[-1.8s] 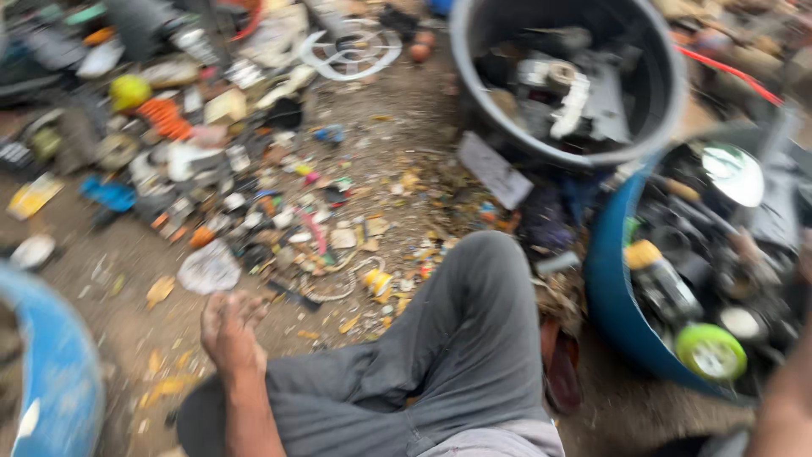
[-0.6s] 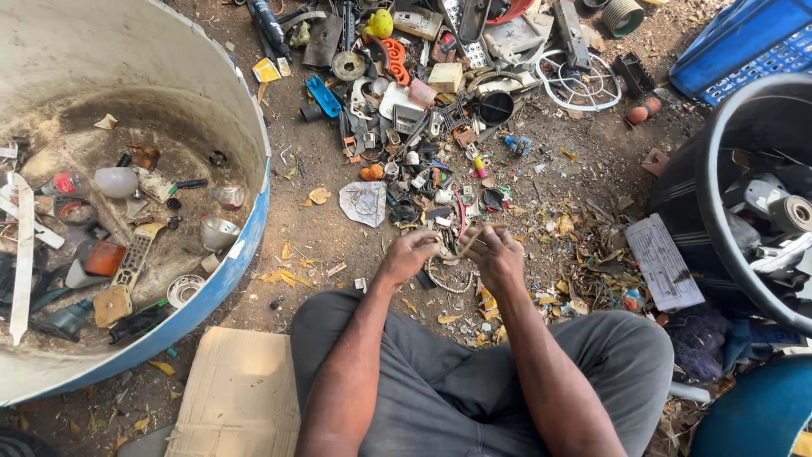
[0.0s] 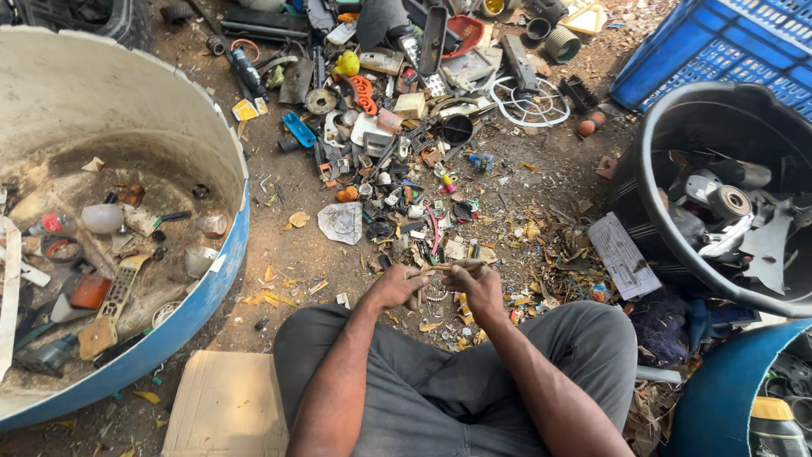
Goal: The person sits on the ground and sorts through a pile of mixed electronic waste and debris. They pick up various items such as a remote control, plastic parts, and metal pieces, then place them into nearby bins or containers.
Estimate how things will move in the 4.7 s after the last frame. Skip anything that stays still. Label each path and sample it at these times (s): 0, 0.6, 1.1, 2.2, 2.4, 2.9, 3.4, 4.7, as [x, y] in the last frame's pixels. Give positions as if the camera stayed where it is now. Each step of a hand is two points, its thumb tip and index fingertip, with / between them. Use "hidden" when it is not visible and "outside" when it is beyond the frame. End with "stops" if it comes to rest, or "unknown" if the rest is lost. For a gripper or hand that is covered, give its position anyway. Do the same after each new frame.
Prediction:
whitish cord: [435, 296] [435, 296] [429, 262] hidden hidden hidden hidden hidden
left hand: [425, 272]/[428, 279] [392, 246]/[389, 246] [439, 283]/[437, 271] [381, 237]/[391, 249] [387, 240]/[393, 248] [376, 241]/[375, 248] [377, 240]/[383, 249] [378, 240]/[382, 243]
right hand: [458, 265]/[453, 265] [477, 279]/[469, 271] [444, 257]/[442, 258] [439, 252]/[436, 253] [429, 255]/[435, 257] [423, 253]/[431, 255] [432, 247]/[431, 242] [437, 268]/[439, 261]

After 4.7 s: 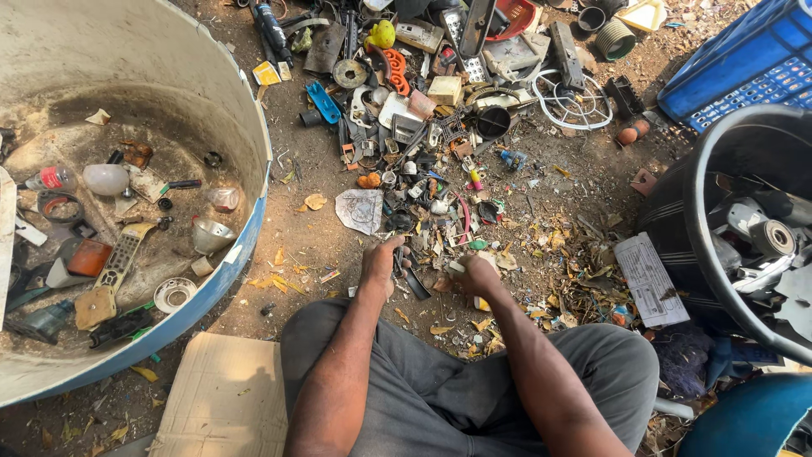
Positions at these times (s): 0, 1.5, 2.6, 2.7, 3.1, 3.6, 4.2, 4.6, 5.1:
curved red plastic strip: [467, 218] [374, 238] [39, 289] stops
left hand: [400, 240]/[404, 243] [385, 238]/[394, 242] [375, 229]/[378, 230] [381, 231]/[383, 234] [386, 230]/[392, 242] [388, 229]/[397, 238] [389, 228]/[397, 233] [380, 227]/[392, 232] [390, 228]/[395, 233]
right hand: [455, 272]/[458, 264] [412, 273]/[416, 235] [420, 271]/[424, 264] [414, 262]/[420, 257] [447, 252]/[447, 241] [429, 223]/[434, 214] [439, 215]/[439, 207] [432, 210]/[431, 202] [447, 208]/[451, 215]

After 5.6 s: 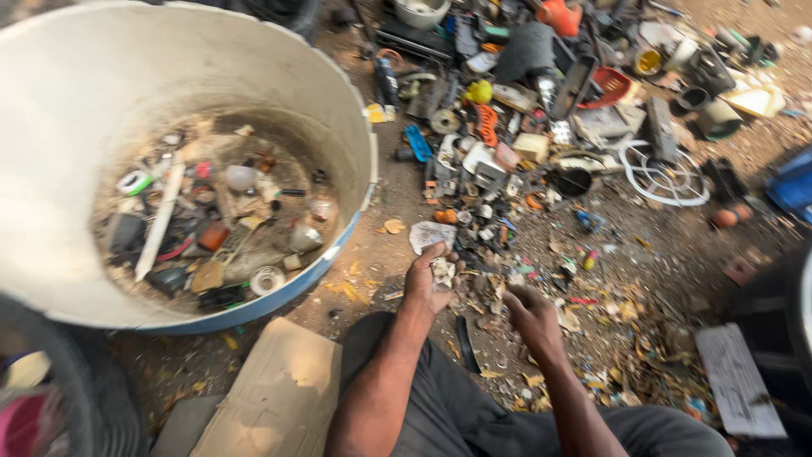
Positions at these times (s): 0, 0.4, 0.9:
left hand: [439, 242]/[443, 244] [296, 228]/[338, 211] [391, 351]/[375, 314]
right hand: [507, 296]/[509, 290] [515, 322]/[514, 317] [706, 403]/[736, 364]

